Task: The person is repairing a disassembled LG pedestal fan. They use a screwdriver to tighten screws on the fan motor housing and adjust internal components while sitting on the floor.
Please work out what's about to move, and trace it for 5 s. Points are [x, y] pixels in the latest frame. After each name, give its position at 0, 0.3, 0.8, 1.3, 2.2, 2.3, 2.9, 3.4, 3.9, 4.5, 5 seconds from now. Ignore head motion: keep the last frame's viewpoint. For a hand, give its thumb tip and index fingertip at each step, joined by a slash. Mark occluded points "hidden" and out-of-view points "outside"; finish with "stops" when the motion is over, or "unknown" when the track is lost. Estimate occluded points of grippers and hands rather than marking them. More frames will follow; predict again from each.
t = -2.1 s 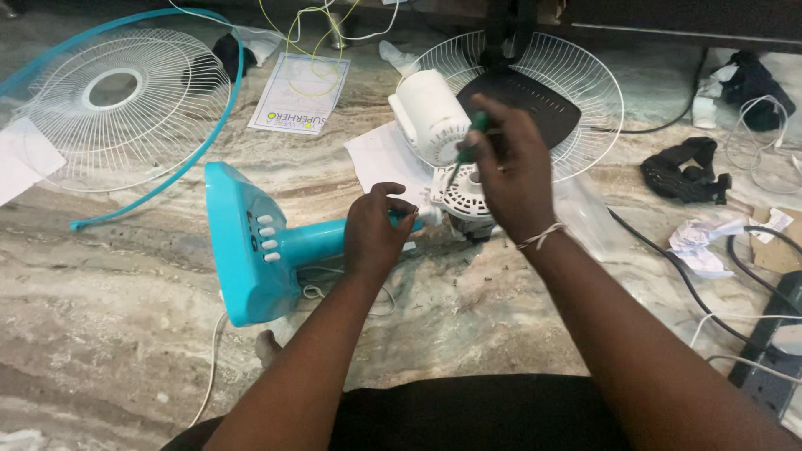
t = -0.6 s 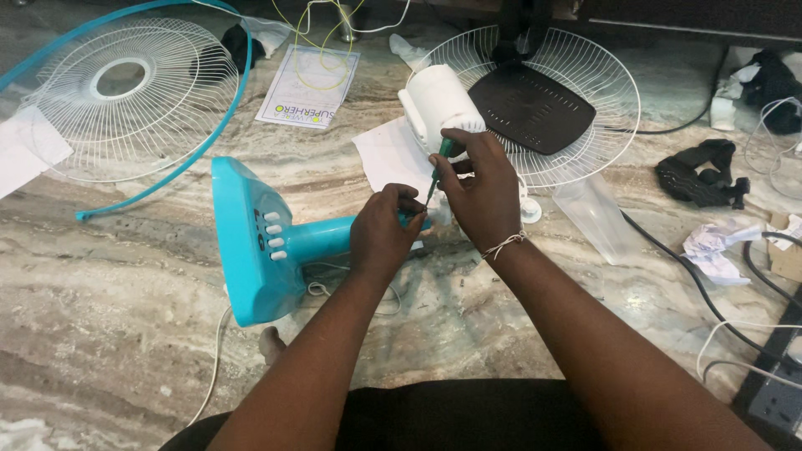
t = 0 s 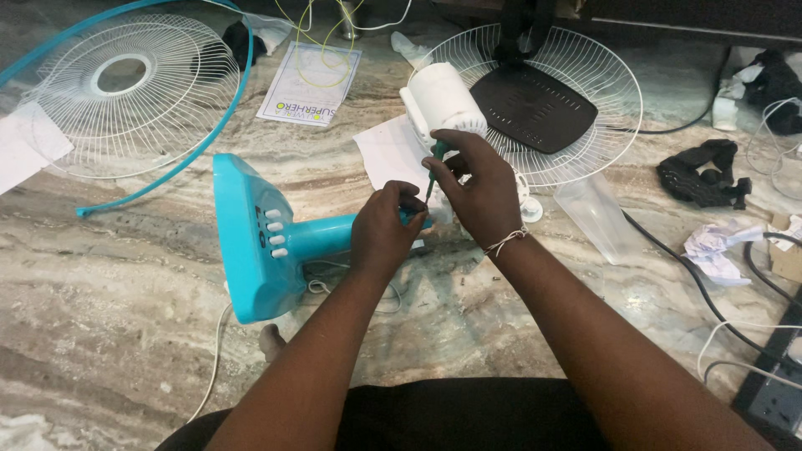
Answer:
green-handled screwdriver: [435, 165] [433, 167] [432, 169] [429, 183] [494, 167] [495, 167] [515, 188] [504, 193] stops
left hand: [423, 216]/[411, 192] [423, 215]/[412, 192] [423, 216]/[412, 191] [425, 219]/[414, 196] [429, 220]/[417, 209] [428, 219]/[416, 210] [422, 225]/[415, 206] [421, 229]/[418, 207] [422, 225]/[419, 212] [421, 219]/[421, 203] [422, 221]/[426, 207]
right hand: [424, 164]/[433, 133] [420, 166]/[424, 126] [424, 168]/[417, 124] [421, 184]/[405, 147] [464, 175]/[489, 164] [469, 170]/[489, 166] [488, 177]/[499, 172] [480, 193]/[494, 185] [478, 192]/[496, 187] [480, 190]/[492, 181] [476, 189]/[490, 176]

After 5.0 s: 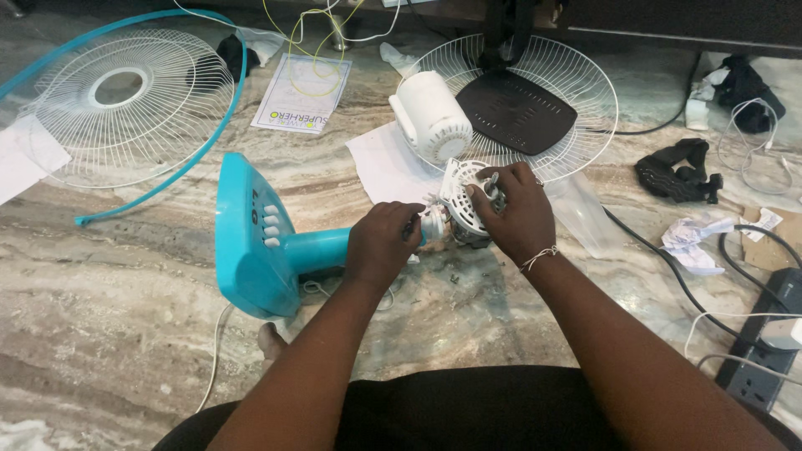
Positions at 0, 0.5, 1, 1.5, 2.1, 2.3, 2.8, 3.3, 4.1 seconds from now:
green-handled screwdriver: [494, 193] [494, 190] [494, 189] [492, 185] [495, 168] [496, 161] [499, 139] [428, 178] [423, 178]
left hand: [417, 223]/[420, 209] [412, 216]/[412, 201] [418, 219]/[418, 207] [415, 224]/[420, 211] [414, 222]/[417, 210] [413, 224]/[417, 211] [412, 225]/[412, 210] [416, 227]/[413, 202] [415, 223]/[405, 191]
right hand: [469, 192]/[483, 178] [470, 189]/[482, 177] [470, 187]/[483, 174] [468, 187]/[481, 174] [464, 200]/[481, 180] [470, 198]/[488, 174] [499, 134]/[522, 97] [417, 168]/[424, 145] [412, 177]/[423, 149]

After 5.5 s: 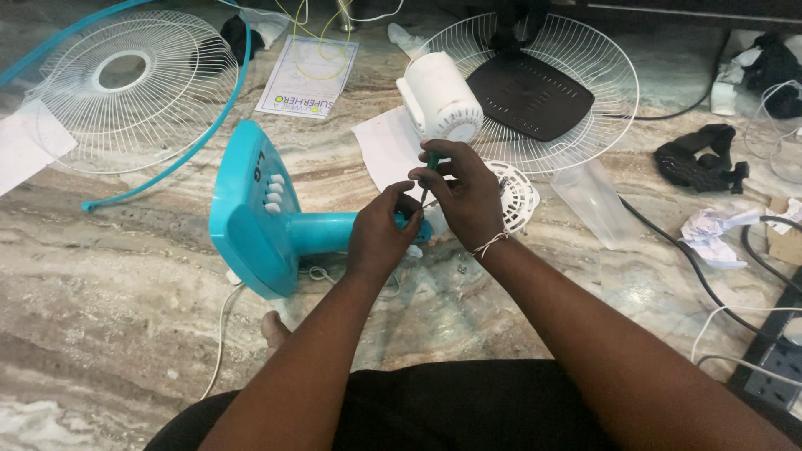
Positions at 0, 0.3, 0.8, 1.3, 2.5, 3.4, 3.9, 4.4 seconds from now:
green-handled screwdriver: [429, 174] [428, 174] [428, 177] [433, 166] [421, 285] [434, 193] stops
left hand: [422, 215]/[412, 188] [421, 215]/[411, 186] [421, 214]/[411, 183] [421, 215]/[421, 194] [416, 220]/[413, 212] stops
right hand: [416, 176]/[426, 145] [416, 175]/[426, 146] [415, 177]/[423, 150] [419, 160]/[422, 128] [426, 299]/[423, 288] [422, 202]/[424, 192] [424, 201]/[428, 186] [427, 211]/[427, 198]

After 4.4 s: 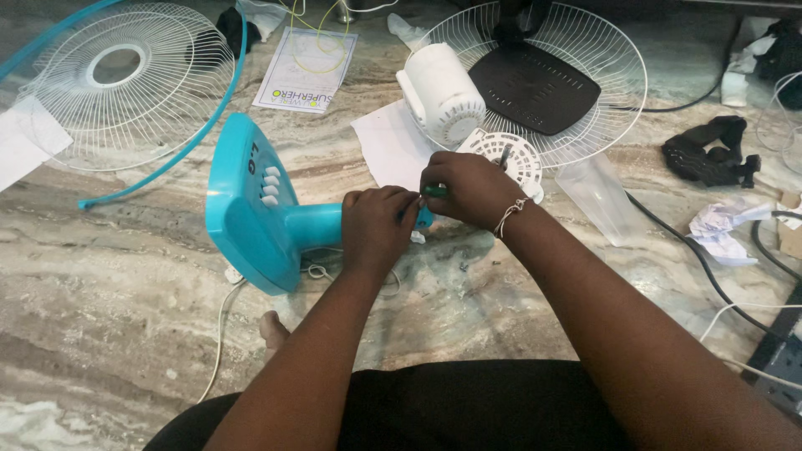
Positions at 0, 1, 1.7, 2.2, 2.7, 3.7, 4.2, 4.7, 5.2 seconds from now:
green-handled screwdriver: [436, 190] [438, 192] [435, 190] [433, 189] [438, 175] [436, 168] [428, 178] [447, 138] [448, 127]
right hand: [428, 205]/[429, 192] [430, 205]/[429, 192] [429, 202]/[428, 190] [431, 199]/[429, 188] [422, 194]/[429, 179] [427, 185]/[428, 181] [428, 185]/[428, 183] [428, 141]/[428, 151] [436, 97]/[432, 103]

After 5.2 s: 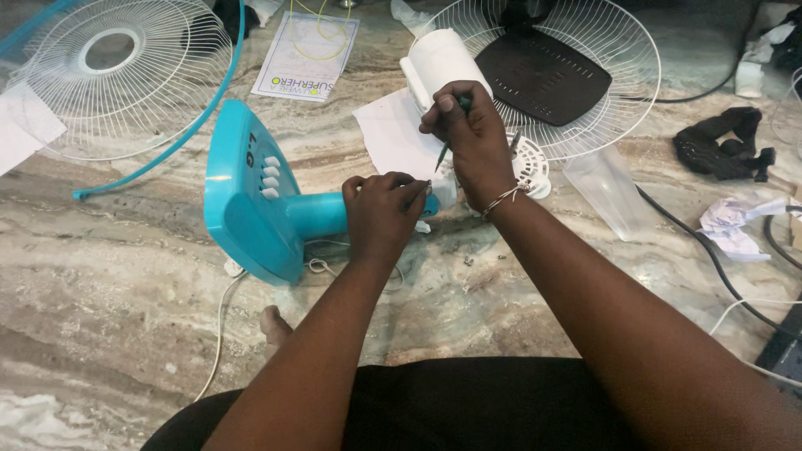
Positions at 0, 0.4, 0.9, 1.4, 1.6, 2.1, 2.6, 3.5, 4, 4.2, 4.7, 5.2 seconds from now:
green-handled screwdriver: [454, 127] [447, 135] [448, 135] [441, 132] [447, 120] [448, 192] [473, 186] [522, 175] [518, 165] [509, 171] [507, 169] [500, 164]
left hand: [425, 194]/[425, 188] [428, 192]/[426, 189] [427, 193]/[426, 188] [428, 193]/[425, 188] [427, 193]/[426, 189] [423, 196]/[423, 192] [428, 210]/[422, 191] [425, 199]/[424, 193] [423, 194]/[421, 185] [420, 196]/[416, 187] [395, 176]/[398, 170] [415, 179]/[423, 176]
right hand: [442, 96]/[438, 103] [438, 104]/[435, 109] [439, 100]/[433, 102] [428, 113]/[425, 86] [431, 105]/[427, 88] [441, 202]/[454, 213] [448, 210]/[438, 178] [501, 154]/[512, 140] [499, 159]/[507, 161] [487, 167]/[495, 166] [483, 168]/[492, 167] [480, 160]/[489, 160]

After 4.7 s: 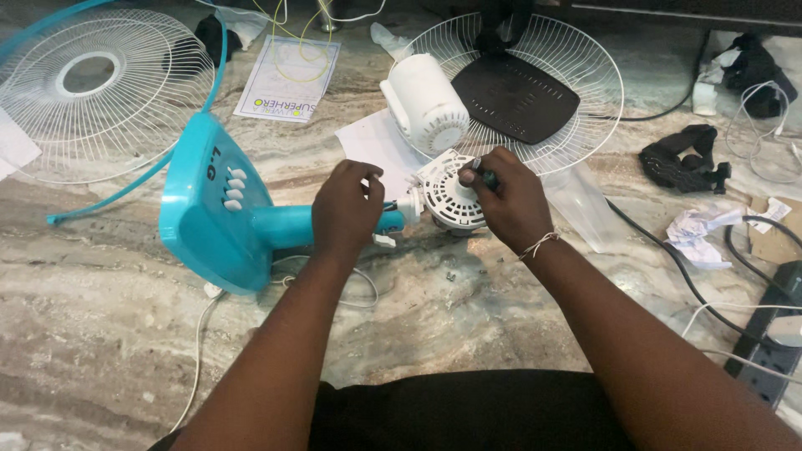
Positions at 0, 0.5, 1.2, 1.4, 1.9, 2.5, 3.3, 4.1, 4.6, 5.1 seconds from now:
blue LG fan body with exposed motor: [307, 224] [310, 216] [317, 219] [326, 220] [320, 223] stops
left hand: [375, 183]/[378, 177] [398, 185]/[405, 183] [395, 184]/[396, 178] [385, 183]/[386, 175] [391, 205]/[392, 194] [388, 205]/[392, 192] [392, 203]/[394, 190] [389, 200]/[388, 177] [389, 205]/[390, 190] [384, 195]/[386, 185]

